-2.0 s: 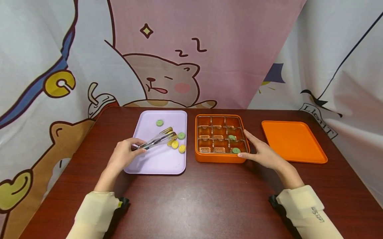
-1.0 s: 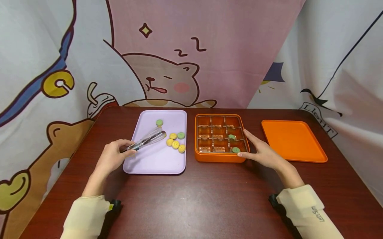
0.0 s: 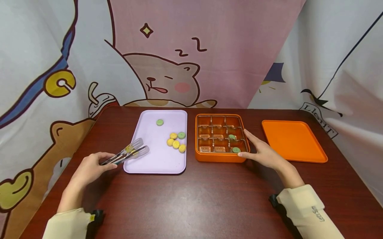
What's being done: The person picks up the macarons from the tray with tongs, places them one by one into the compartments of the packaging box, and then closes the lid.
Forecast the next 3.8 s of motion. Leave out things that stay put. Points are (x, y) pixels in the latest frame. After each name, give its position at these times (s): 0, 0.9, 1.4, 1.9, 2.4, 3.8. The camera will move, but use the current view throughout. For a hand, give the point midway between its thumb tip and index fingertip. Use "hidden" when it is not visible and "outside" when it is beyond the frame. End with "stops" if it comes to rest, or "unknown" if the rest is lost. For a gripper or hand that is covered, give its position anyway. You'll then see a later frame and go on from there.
metal tongs: (124, 155) (132, 151) (140, 142) (152, 132) (165, 126) (208, 118)
yellow macaron: (135, 153) (142, 147) (148, 137) (160, 127) (173, 120) (216, 115)
left hand: (120, 163) (127, 158) (134, 147) (145, 139) (160, 131) (204, 122)

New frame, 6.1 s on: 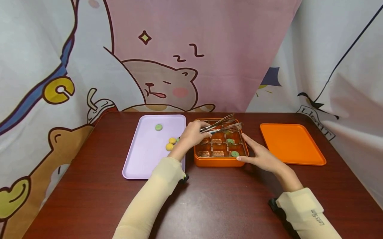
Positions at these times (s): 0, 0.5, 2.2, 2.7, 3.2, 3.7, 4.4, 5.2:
metal tongs: (218, 127) (207, 126) (156, 144) (152, 147) (149, 153) (152, 151) (150, 150) (154, 144)
yellow macaron: (169, 147) (169, 147) (169, 147) (169, 147) (169, 147) (169, 147) (168, 146) (172, 139)
left hand: (215, 130) (203, 131) (152, 149) (147, 153) (144, 158) (146, 157) (145, 156) (150, 149)

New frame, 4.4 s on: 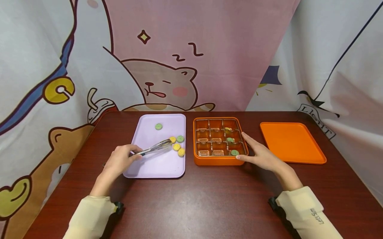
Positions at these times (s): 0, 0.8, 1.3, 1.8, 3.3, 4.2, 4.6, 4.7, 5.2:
metal tongs: (150, 149) (154, 143) (163, 138) (174, 132) (200, 126) (199, 126) (196, 125) (194, 125) (188, 127)
yellow macaron: (168, 145) (172, 138) (179, 133) (190, 128) (215, 123) (215, 130) stops
left hand: (145, 155) (150, 148) (157, 143) (170, 137) (198, 130) (197, 130) (193, 130) (192, 130) (186, 132)

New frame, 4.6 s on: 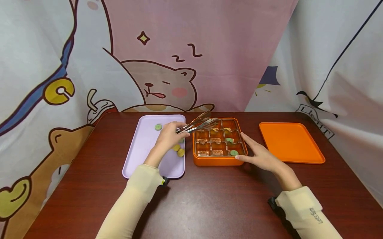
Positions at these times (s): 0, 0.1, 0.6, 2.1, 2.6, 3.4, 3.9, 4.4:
metal tongs: (196, 125) (194, 125) (187, 128) (164, 141) (162, 145) (158, 150) stops
left hand: (193, 130) (191, 130) (185, 133) (161, 146) (158, 150) (155, 154) stops

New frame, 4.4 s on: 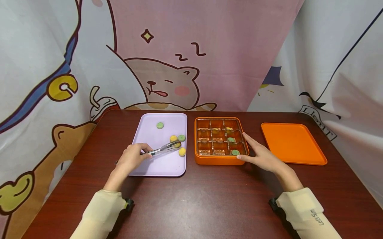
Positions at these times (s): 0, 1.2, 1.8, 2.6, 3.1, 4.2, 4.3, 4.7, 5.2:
metal tongs: (160, 150) (164, 142) (170, 138) (186, 135) (195, 134) (202, 135) (203, 135) (199, 133) (190, 133)
yellow macaron: (177, 145) (180, 138) (186, 135) (202, 131) (211, 131) (219, 138) stops
left hand: (155, 155) (159, 148) (166, 143) (182, 140) (191, 139) (198, 140) (198, 139) (195, 138) (186, 140)

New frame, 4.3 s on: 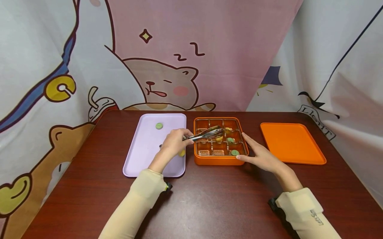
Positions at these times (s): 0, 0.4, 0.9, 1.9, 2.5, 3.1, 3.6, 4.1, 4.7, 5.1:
metal tongs: (202, 135) (198, 133) (189, 134) (167, 143) (162, 152) (162, 156) (162, 155) (162, 151) (166, 148) (171, 145)
yellow macaron: (182, 153) (182, 153) (182, 153) (182, 153) (182, 153) (182, 153) (179, 151) (178, 146) (183, 143) (188, 141)
left hand: (197, 140) (195, 138) (185, 140) (163, 149) (158, 157) (157, 161) (156, 160) (156, 157) (160, 153) (166, 151)

